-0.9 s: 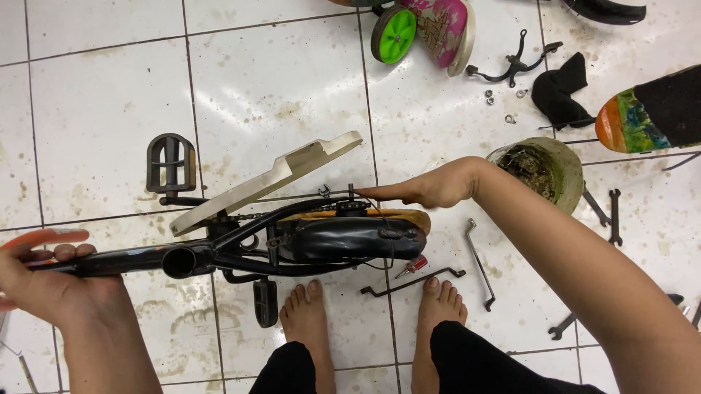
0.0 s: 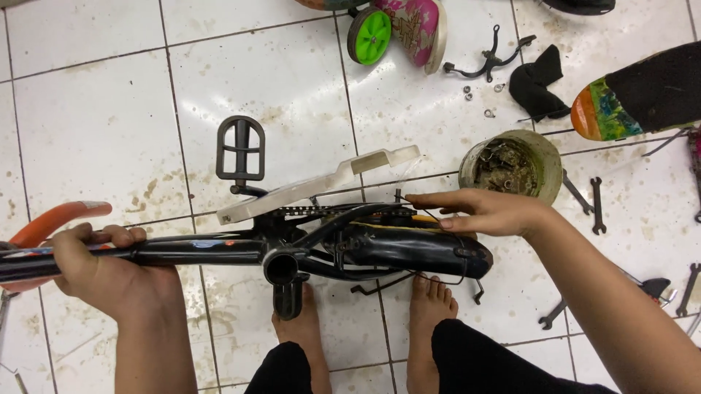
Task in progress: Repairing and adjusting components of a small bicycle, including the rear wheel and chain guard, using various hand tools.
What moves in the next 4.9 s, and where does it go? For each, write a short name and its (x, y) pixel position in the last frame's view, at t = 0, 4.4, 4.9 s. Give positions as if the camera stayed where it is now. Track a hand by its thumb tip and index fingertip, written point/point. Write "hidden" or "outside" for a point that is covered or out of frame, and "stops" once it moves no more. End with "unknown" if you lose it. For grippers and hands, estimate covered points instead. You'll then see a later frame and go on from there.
small black bicycle: (287, 246) (292, 230) (284, 242)
right hand: (443, 226)/(413, 203) (433, 217)/(427, 209) (437, 218)/(431, 222)

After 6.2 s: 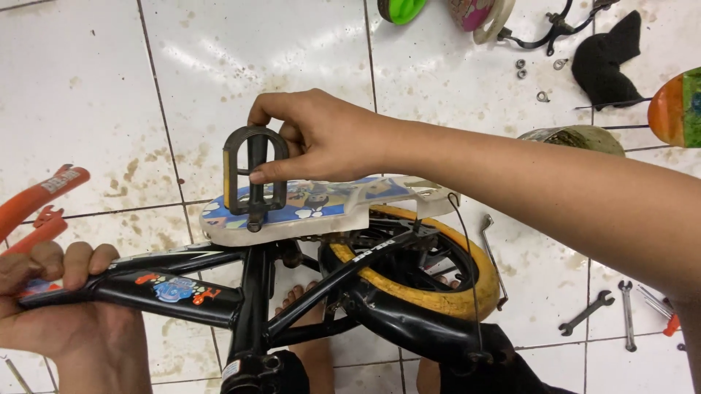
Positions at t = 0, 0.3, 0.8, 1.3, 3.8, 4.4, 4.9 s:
small black bicycle: (263, 268) (256, 258) (264, 261) (260, 273) (259, 268) (250, 266) (259, 220)
left hand: outside/(26, 285) outside/(12, 280) outside/(24, 292) (2, 286)/(20, 296) unknown
right hand: (260, 180)/(260, 144) (236, 168)/(241, 132) (228, 167)/(242, 133) (302, 174)/(326, 158) (307, 124)/(327, 138) (329, 155)/(341, 176) (356, 151)/(364, 168)

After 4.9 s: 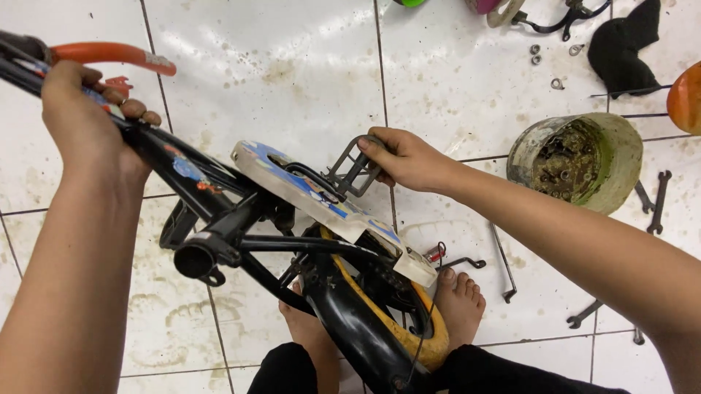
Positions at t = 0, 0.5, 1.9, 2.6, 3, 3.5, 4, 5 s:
small black bicycle: (263, 213) (294, 195) (316, 172) (312, 176) (322, 185) (311, 180) (307, 175) (288, 245)
left hand: (80, 76)/(90, 70) (214, 79)/(140, 38) (241, 59)/(241, 59) (236, 60)/(231, 81) (242, 75)/(226, 72) (229, 76)/(225, 72) (227, 67)/(227, 72) (195, 146)/(195, 135)
right hand: (361, 146)/(369, 164) (388, 145)/(383, 150) (386, 135)/(382, 152) (388, 160)/(380, 149) (388, 149)/(379, 151) (386, 142)/(377, 145) (386, 159)/(369, 147) (411, 201)/(403, 184)

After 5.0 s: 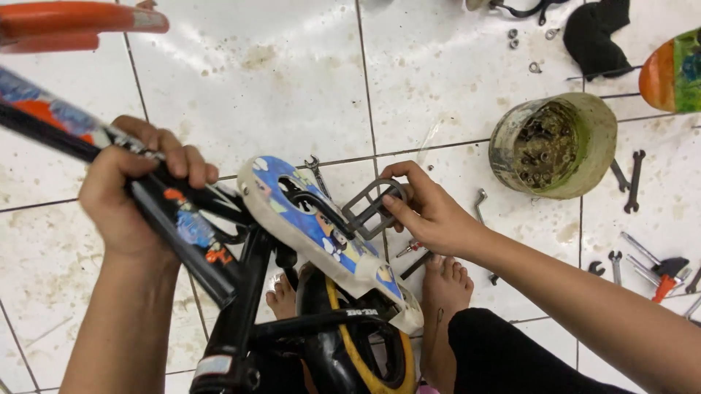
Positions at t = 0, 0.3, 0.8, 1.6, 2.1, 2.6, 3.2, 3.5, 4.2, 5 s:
small black bicycle: (261, 257) (268, 273) (277, 273) (276, 297) (268, 282) (254, 263) (255, 264) (213, 290) (186, 299) (89, 216)
stubby red screwdriver: (411, 247) (411, 247) (411, 247) (411, 247) (411, 247) (411, 247) (411, 247) (411, 247) (423, 230) (448, 217)
left hand: (145, 161)/(144, 148) (119, 201)/(131, 185) (114, 221)/(125, 202) (135, 247)/(142, 224) (110, 240)/(119, 221) (65, 257)/(75, 253) (75, 252)/(88, 249) (55, 275)/(57, 261) outside (313, 282)/(304, 277)
right hand: (389, 199)/(381, 180) (384, 210)/(374, 189) (388, 213)/(379, 195) (385, 215)/(374, 182) (398, 215)/(386, 217) (433, 228)/(410, 212) (425, 231)/(411, 225) (492, 155)/(480, 147) (438, 235)/(434, 223) (458, 227)/(456, 217)

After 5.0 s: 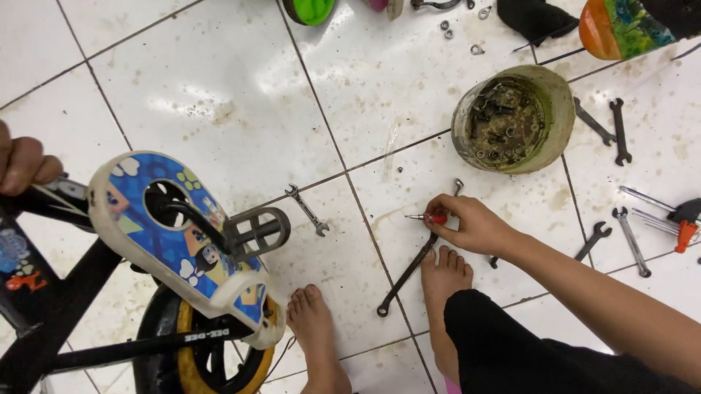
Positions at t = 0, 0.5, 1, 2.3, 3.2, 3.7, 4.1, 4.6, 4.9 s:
small black bicycle: (115, 263) (161, 246) (175, 251) (234, 246) (110, 365) (202, 263) (203, 253) (217, 238) (215, 237)
stubby red screwdriver: (430, 218) (421, 232) (404, 244) (567, 160) hidden (547, 203) (547, 158) (312, 180) (309, 178)
left hand: (319, 299)/(310, 295) (284, 269)/(280, 267) (142, 145)/(145, 146) (238, 144)/(251, 139) (208, 298)/(172, 252) (189, 289)/(191, 243) (197, 276)/(187, 239) (206, 273)/(198, 234) (208, 277)/(194, 239)
right hand: (432, 227)/(431, 217) (423, 242)/(421, 227) (400, 193)/(398, 170) (623, 201)/(526, 137) unknown

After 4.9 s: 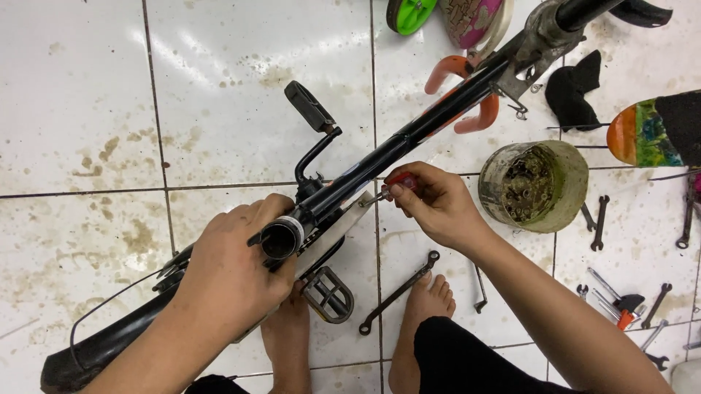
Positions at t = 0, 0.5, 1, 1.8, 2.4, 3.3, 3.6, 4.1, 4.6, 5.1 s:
small black bicycle: (309, 219) (310, 218) (312, 220) (299, 234) (295, 238) (292, 230) stops
stubby red screwdriver: (394, 186) (392, 186) (390, 187) (384, 184) (384, 174) (376, 193) (381, 194) (381, 191) (378, 180) (376, 189)
left hand: (286, 259)/(289, 215) (283, 257)/(289, 214) (288, 257)/(292, 217) (313, 251)/(294, 210) (310, 243)/(303, 215) (301, 248)/(297, 208) (302, 246)/(297, 206) (302, 247)/(294, 202) (299, 248)/(291, 203) (293, 246)/(289, 207)
right hand: (393, 193)/(389, 185) (389, 195)/(386, 189) (386, 198)/(382, 189) (383, 194)/(381, 188) (382, 175)/(397, 184) (391, 199)/(385, 178) (376, 187)/(398, 198) (392, 196)/(378, 178) (379, 174)/(390, 183) (391, 193)/(380, 179)

